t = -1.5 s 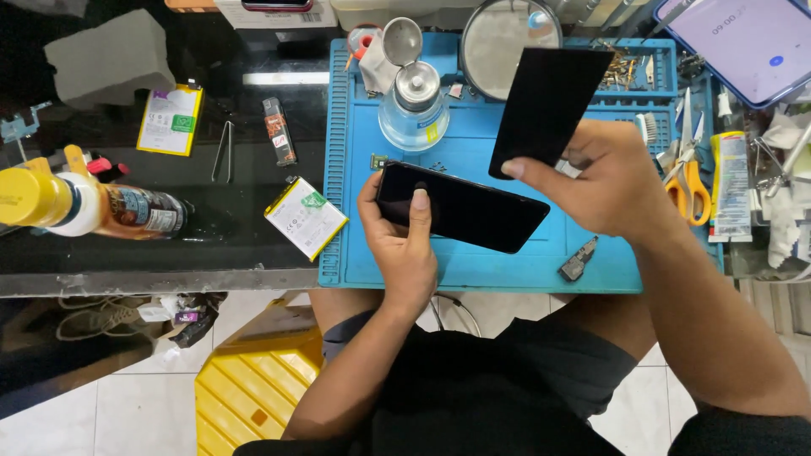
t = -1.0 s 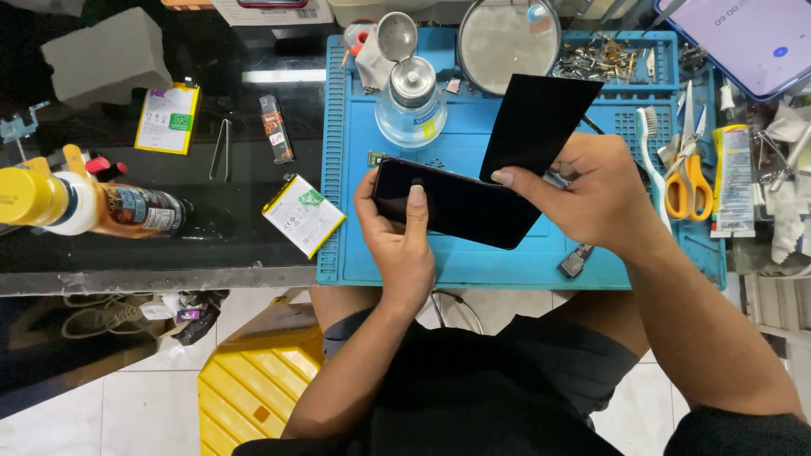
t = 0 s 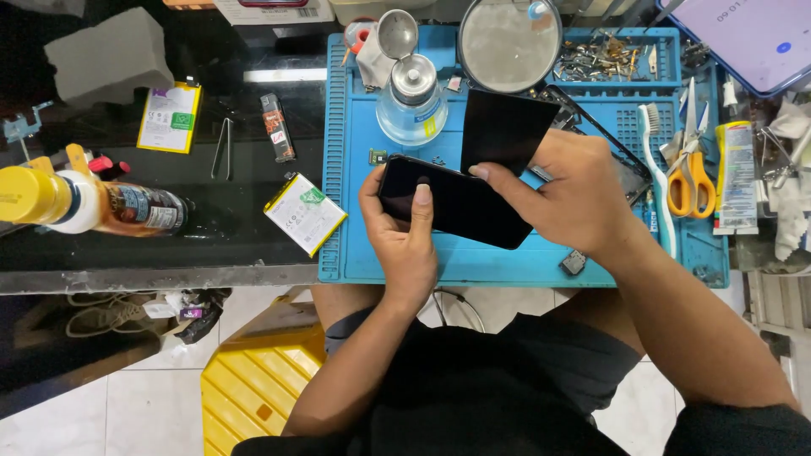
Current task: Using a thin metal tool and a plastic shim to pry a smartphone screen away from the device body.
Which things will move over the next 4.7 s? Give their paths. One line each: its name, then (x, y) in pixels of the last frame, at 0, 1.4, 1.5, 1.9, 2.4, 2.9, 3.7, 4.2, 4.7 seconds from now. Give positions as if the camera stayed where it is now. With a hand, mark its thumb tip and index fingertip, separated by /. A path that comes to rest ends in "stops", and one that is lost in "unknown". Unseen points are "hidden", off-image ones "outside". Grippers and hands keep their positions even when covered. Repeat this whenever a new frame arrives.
black smartphone: (456, 203) (459, 215) (458, 216) (459, 219) (462, 220) (467, 221) (475, 225) stops
black plastic shim card with gold pattern: (506, 130) (571, 219) (583, 230) (581, 246) (573, 250) (561, 246) (542, 243) (533, 249) (531, 247)
left hand: (421, 190)/(387, 168) (428, 214)/(396, 188) (429, 216)/(397, 190) (428, 219)/(400, 195) (432, 221)/(405, 203) (437, 223)/(412, 200) (438, 229)/(411, 187) (438, 227)/(425, 198) (464, 231)/(465, 223)
right hand: (480, 169)/(487, 163) (533, 209)/(538, 202) (537, 215)/(540, 202) (545, 225)/(542, 207) (545, 243)/(525, 212) (514, 228)/(511, 212) (521, 235)/(513, 211) (514, 239)/(510, 216) (516, 237)/(506, 213)

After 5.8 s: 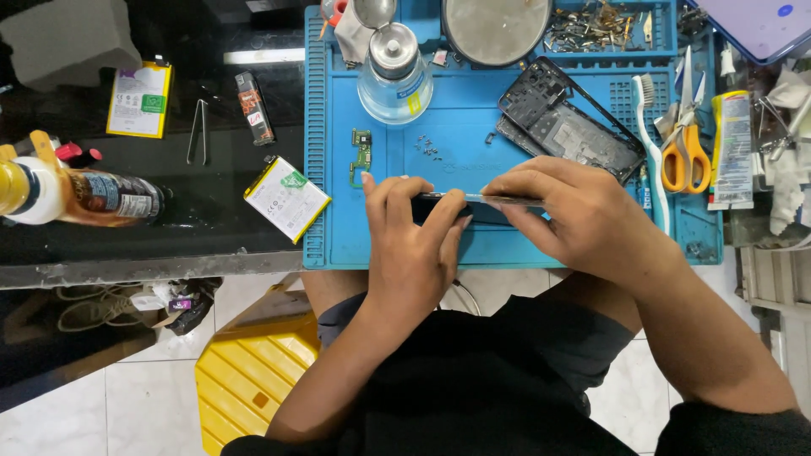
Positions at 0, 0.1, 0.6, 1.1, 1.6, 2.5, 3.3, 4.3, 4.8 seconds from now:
black plastic shim card with gold pattern: (513, 200) (514, 199) (542, 193) (543, 210) (540, 236) (485, 20) (426, 7) (583, 167) (574, 178)
right hand: (497, 207)/(490, 189) (496, 207)/(491, 189) (522, 207)/(556, 218) (521, 213)/(520, 195) (522, 231)/(517, 201) (456, 50)/(455, 43) (412, 22)/(430, 6) (530, 204)/(540, 189) (530, 209)/(552, 200)

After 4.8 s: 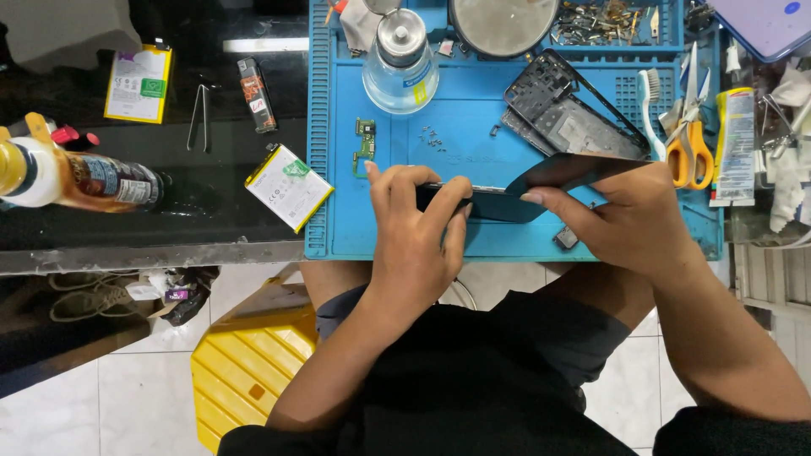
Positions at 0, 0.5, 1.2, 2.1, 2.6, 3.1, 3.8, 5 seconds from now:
black plastic shim card with gold pattern: (577, 170) (558, 203) (539, 233) (540, 227) (524, 264) (515, 264) (515, 266) (552, 216)
left hand: (457, 208)/(470, 193) (456, 207)/(468, 194) (456, 204)/(468, 193) (455, 205)/(467, 192) (450, 211)/(468, 203) (452, 219)/(455, 223) (465, 209)/(449, 206) (470, 209)/(469, 210)
right hand: (532, 201)/(554, 192) (526, 203)/(530, 187) (520, 225)/(522, 191) (513, 221)/(516, 192) (517, 235)/(514, 216) (508, 230)/(503, 214) (503, 229)/(503, 213) (511, 209)/(510, 197)

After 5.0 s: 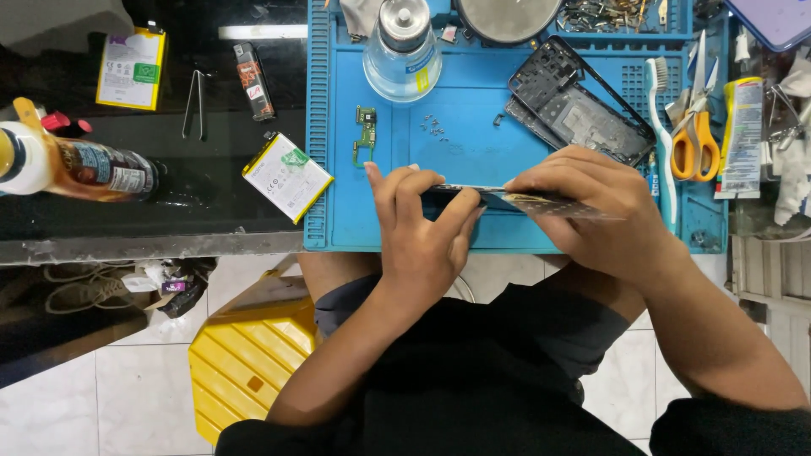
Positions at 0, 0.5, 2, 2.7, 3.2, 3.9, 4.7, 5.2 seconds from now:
black plastic shim card with gold pattern: (558, 206) (527, 184) (603, 254) (598, 257) (579, 261) (558, 260) (547, 260) (542, 265)
left hand: (473, 200)/(472, 200) (472, 200)/(475, 199) (463, 202)/(481, 195) (461, 204)/(482, 197) (458, 209)/(483, 196) (462, 216)/(483, 195) stops
right hand: (515, 200)/(515, 187) (513, 193)/(518, 176) (564, 231)/(573, 204) (573, 222)/(570, 208) (554, 231)/(557, 209) (540, 219)/(543, 205) (537, 229)/(531, 206) (533, 228)/(527, 209)

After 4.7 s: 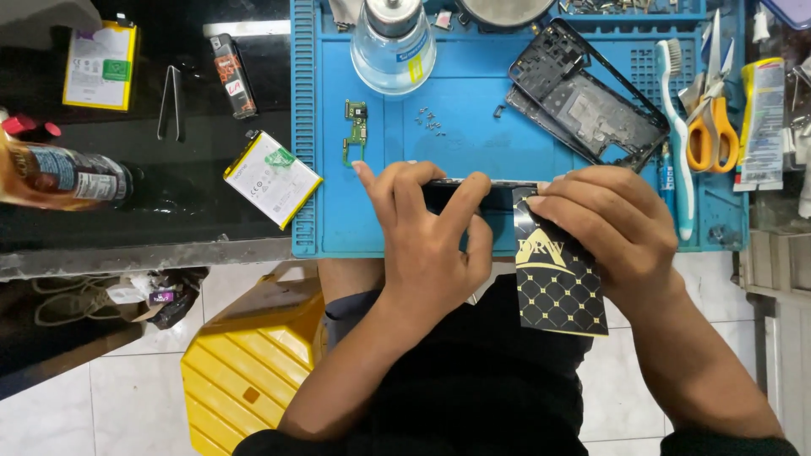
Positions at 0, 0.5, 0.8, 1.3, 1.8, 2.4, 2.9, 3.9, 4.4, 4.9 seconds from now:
black plastic shim card with gold pattern: (558, 266) (551, 271) (548, 273) (546, 274) (541, 275) (537, 275) (532, 275) (529, 274) (526, 274) (519, 275)
left hand: (461, 216)/(485, 192) (461, 222)/(485, 196) (462, 222)/(485, 197) (462, 223)/(485, 198) (459, 226)/(485, 203) (459, 227)/(486, 202) (458, 227)/(485, 202) (472, 226)/(467, 197) (475, 232)/(458, 200) (469, 232)/(452, 202)
right hand: (545, 231)/(537, 205) (541, 230)/(533, 210) (540, 231)/(531, 211) (544, 234)/(529, 214) (544, 234)/(527, 214) (544, 233)/(525, 215) (537, 233)/(519, 215) (538, 228)/(514, 211) (532, 228)/(512, 213) (528, 231)/(507, 221)

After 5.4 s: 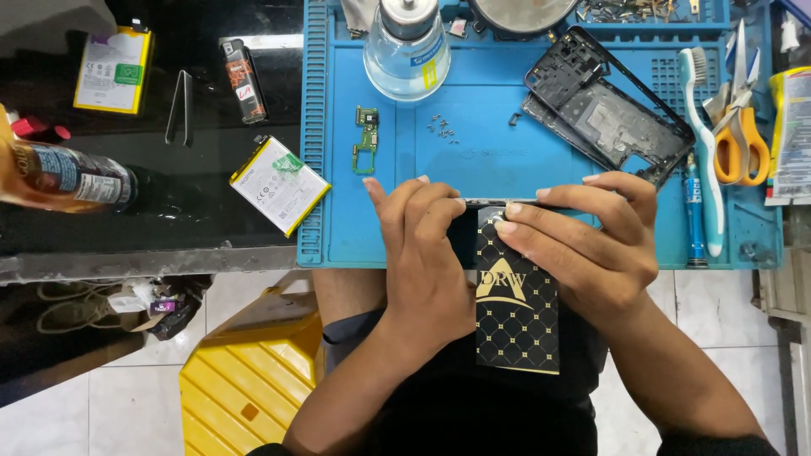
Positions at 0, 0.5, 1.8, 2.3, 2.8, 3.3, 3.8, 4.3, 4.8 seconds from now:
black plastic shim card with gold pattern: (517, 293) (575, 275) (694, 196) (725, 165) (748, 161) outside outside (784, 29) (786, 10)
left hand: (487, 250)/(461, 208) (484, 246)/(457, 204) (487, 213)/(383, 166) (488, 204)/(451, 165) (489, 205)/(450, 177) (492, 209)/(450, 182) stops
right hand: (521, 236)/(505, 231) (538, 241)/(523, 214) (599, 199)/(615, 179) (635, 182)/(659, 195) (669, 176)/(696, 167) outside outside (748, 86)/(756, 56) (713, 124)/(702, 95)

